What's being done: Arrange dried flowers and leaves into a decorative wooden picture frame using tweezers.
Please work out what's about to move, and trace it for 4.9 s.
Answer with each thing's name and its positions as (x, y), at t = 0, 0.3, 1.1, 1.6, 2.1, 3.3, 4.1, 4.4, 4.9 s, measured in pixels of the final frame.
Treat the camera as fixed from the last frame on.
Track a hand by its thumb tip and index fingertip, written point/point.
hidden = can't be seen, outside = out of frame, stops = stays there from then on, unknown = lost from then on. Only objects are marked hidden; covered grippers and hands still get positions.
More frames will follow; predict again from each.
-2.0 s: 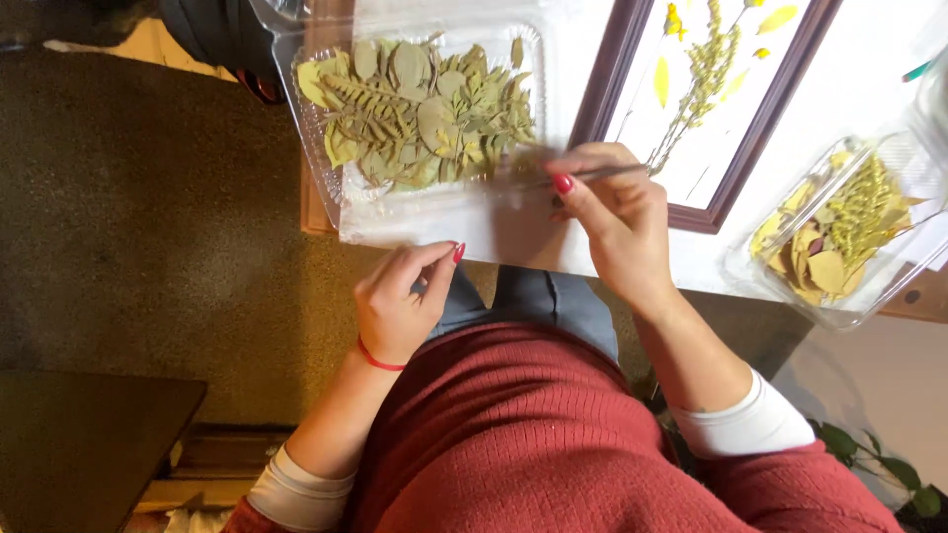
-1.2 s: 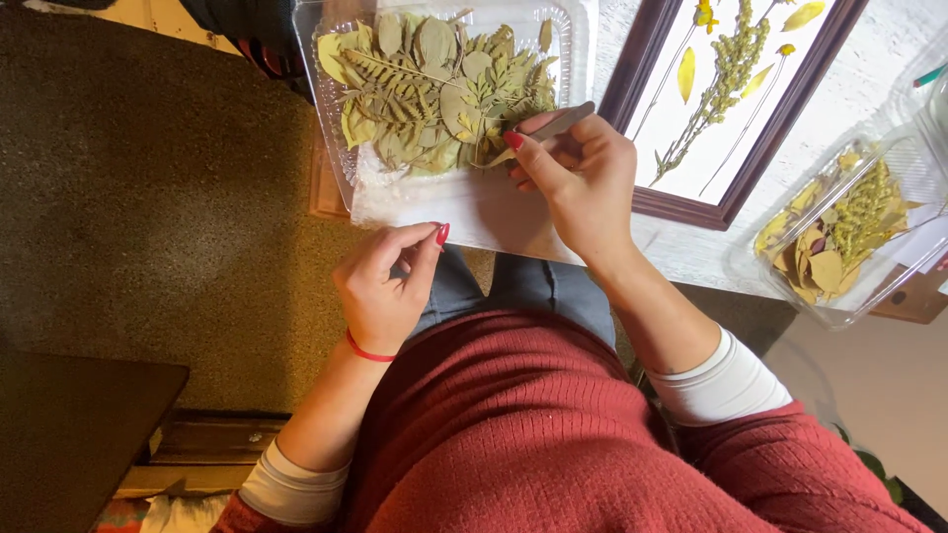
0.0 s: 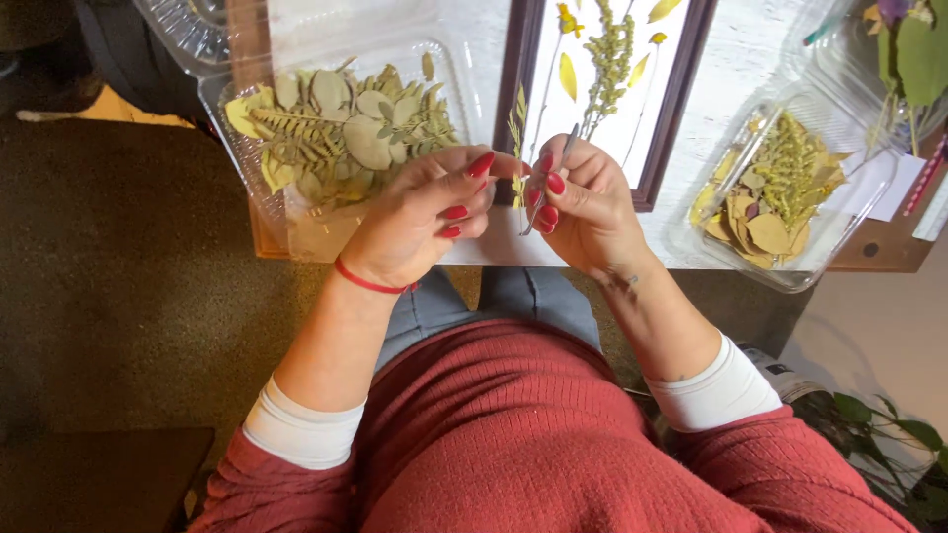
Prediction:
metal tweezers: (551, 181) (580, 182) (631, 163) (688, 137) (673, 142) (655, 141) (642, 148) (674, 140) (671, 128)
small sprig with green and yellow leaflets: (517, 145) (556, 138) (542, 101) (591, 130) (605, 143) (600, 136) (588, 138) (616, 131) (616, 129)
left hand: (476, 173)/(506, 171) (534, 174)/(565, 179) (558, 136)/(554, 134) (588, 162)/(583, 151) (594, 177)/(587, 164) (574, 191)/(587, 173) (556, 187)/(571, 176) (574, 193)/(588, 179) (586, 202)/(597, 176)
right hand: (555, 178)/(552, 172) (586, 180)/(579, 174) (625, 170)/(623, 159) (673, 140)/(681, 131) (653, 147)/(659, 137) (642, 139)/(645, 139) (631, 145)/(631, 146) (662, 137)/(666, 137) (659, 124)/(662, 126)

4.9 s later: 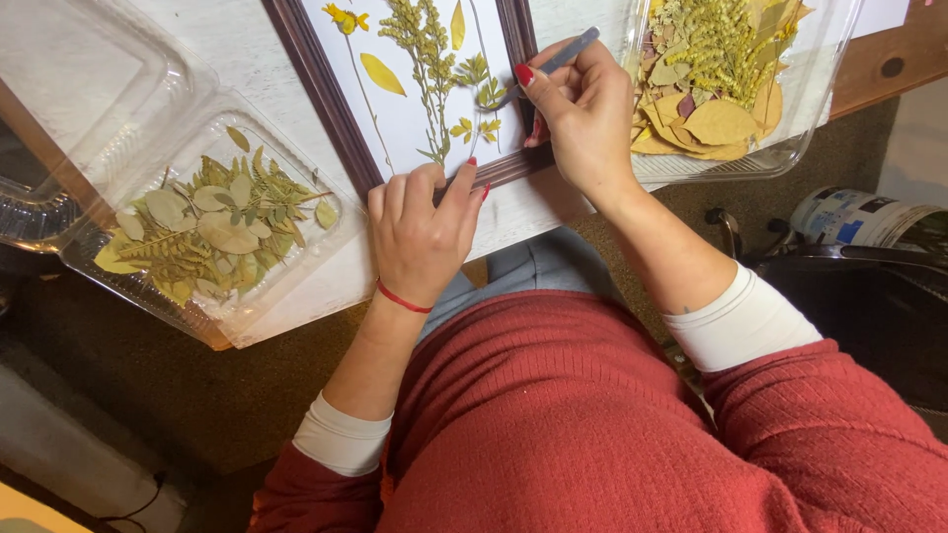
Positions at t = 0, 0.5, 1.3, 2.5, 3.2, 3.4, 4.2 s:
metal tweezers: (545, 68) (538, 32) (529, 39) (539, 39) (544, 37) (546, 69) (544, 78)
left hand: (479, 191)/(471, 165) (486, 195)/(483, 172) (511, 200)/(491, 153) (513, 209)/(489, 146) (494, 215)/(458, 159) stops
right hand: (528, 71)/(535, 70) (530, 44)/(538, 43) (521, 39)/(529, 34) (541, 25)/(547, 20) (532, 38)/(539, 36) (529, 68)/(540, 65) (523, 83)/(534, 78)

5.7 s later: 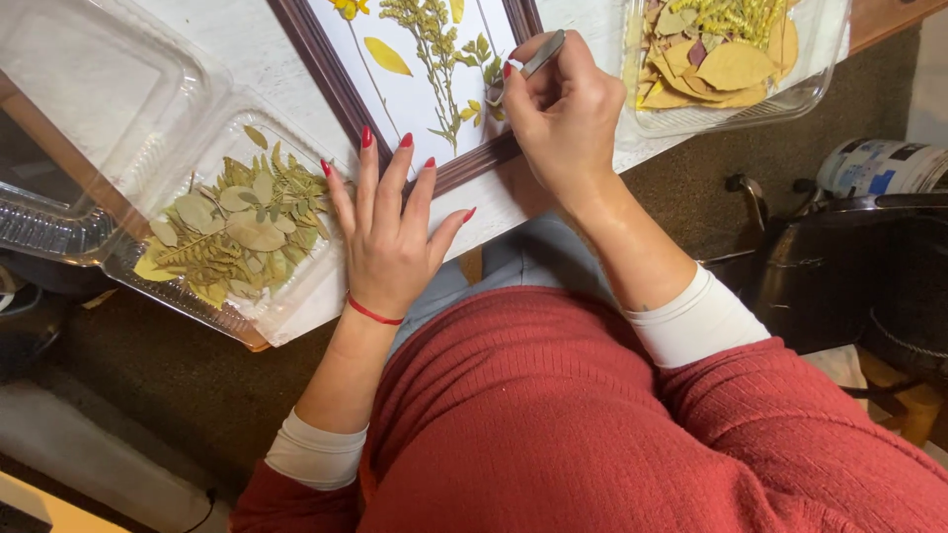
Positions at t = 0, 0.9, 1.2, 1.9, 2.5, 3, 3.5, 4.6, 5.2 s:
metal tweezers: (529, 67) (596, 51) (617, 42) (376, 124) (342, 113) (329, 84) (298, 119) (218, 186) (243, 216)
left hand: (466, 210)/(428, 164) (461, 214)/(424, 170) (455, 224)/(421, 184) (380, 298)/(364, 287) (324, 300)/(301, 293) (313, 296)/(291, 289) (279, 292)/(257, 285) (210, 292)/(198, 294) (203, 307)/(189, 308)
right hand: (513, 66)/(525, 59) (572, 51)/(583, 46) (603, 31)/(618, 26) (366, 136)/(384, 123) (330, 133)/(342, 117) (315, 104)/(325, 84) (288, 135)/(300, 124) (220, 202)/(209, 189) (252, 226)/(237, 222)

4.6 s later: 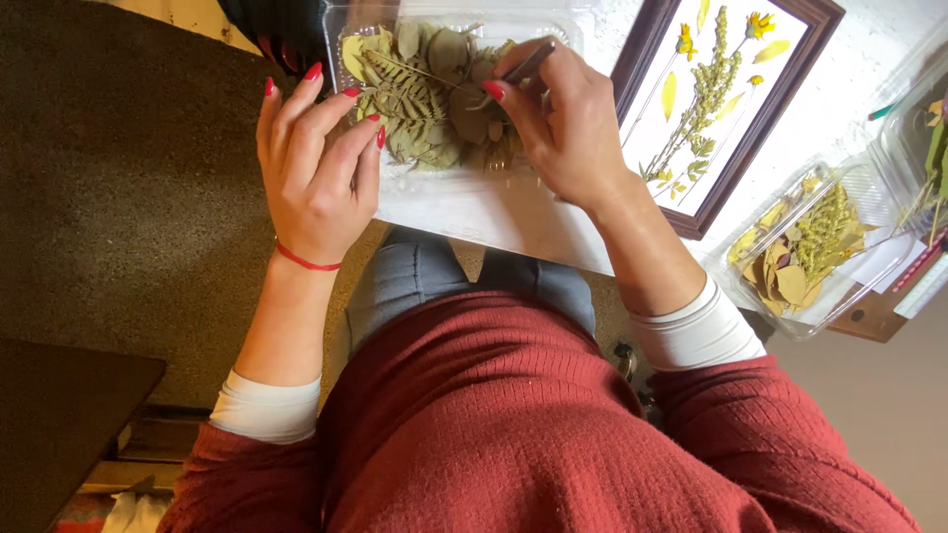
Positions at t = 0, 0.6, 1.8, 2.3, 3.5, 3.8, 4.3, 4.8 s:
metal tweezers: (518, 71) (500, 107) (638, 68) (791, 179) (863, 245) (861, 242) (853, 244) (841, 244)
long thin dried fern sprig: hidden hidden (619, 59) (710, 158) (796, 247) (795, 242) (800, 241) (787, 237)
left hand: (374, 130)/(372, 124) (362, 138)/(361, 130) (597, 145)/(605, 130) (687, 198)/(684, 189) (763, 289)/(768, 285) (764, 286)/(769, 282) (798, 275)/(798, 263) (790, 261)/(788, 257)
right hand: (499, 81)/(511, 67) (489, 118)/(496, 108) (646, 64)/(626, 86) (789, 179)/(775, 182) (821, 251)/(808, 245) (816, 248)/(808, 243) (810, 247)/(800, 239) (800, 244)/(788, 235)

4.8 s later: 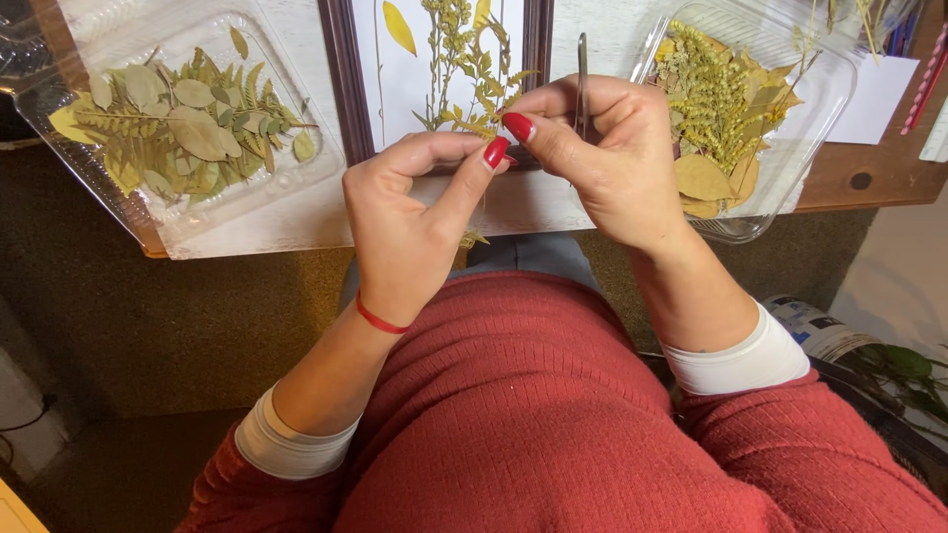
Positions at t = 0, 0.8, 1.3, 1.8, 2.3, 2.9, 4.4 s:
metal tweezers: (582, 101) (566, 103) (559, 103) (565, 79) (416, 49) (392, 26) (433, 170)
long thin dried fern sprig: (490, 123) (482, 127) (476, 126) (441, 120) (259, 161) (248, 175) (315, 179)
tiny fern leaflet: hidden hidden (496, 84) (478, 102) hidden hidden (390, 86)
left hand: (489, 152)/(492, 147) (481, 158)/(483, 150) (473, 154)/(475, 144) (442, 141)/(444, 133) (269, 177)/(275, 172) (258, 193)/(269, 188) (321, 197)/(329, 196)
right hand: (527, 122)/(516, 118) (515, 128)/(502, 125) (511, 129)/(500, 121) (511, 114)/(503, 110) (411, 84)/(421, 81) (393, 88)/(410, 71) (408, 179)/(434, 172)

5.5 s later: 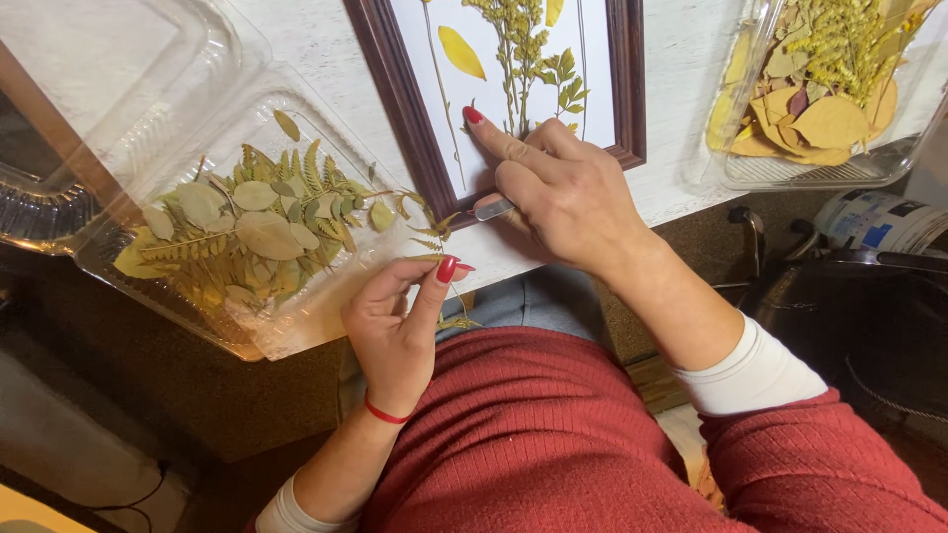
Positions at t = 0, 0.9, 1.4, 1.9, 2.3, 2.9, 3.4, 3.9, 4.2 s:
metal tweezers: (501, 209) (490, 215) (492, 211) (621, 193) (640, 181) (736, 113) (757, 101) (675, 135) (667, 135)
long thin dried fern sprig: (440, 249) (449, 254) (451, 253) (465, 242) (494, 224) (492, 189) (476, 183) (223, 205) (241, 159)
tiny fern leaflet: (472, 110) (468, 114) (474, 115) (495, 119) stops
left hand: (445, 269)/(450, 268) (452, 271)/(457, 271) (454, 270)/(459, 269) (471, 261)/(475, 257) (499, 243)/(502, 240) (501, 212)/(503, 207) (482, 206)/(482, 203) (238, 224)/(246, 222) (229, 194)/(225, 184)
right hand: (493, 202)/(529, 193) (486, 208)/(522, 195) (499, 211)/(518, 190) (594, 185)/(594, 215) (587, 185)/(578, 188) (719, 93)/(670, 151) (726, 89)/(689, 134) (641, 140)/(623, 168) (622, 155)/(612, 170)

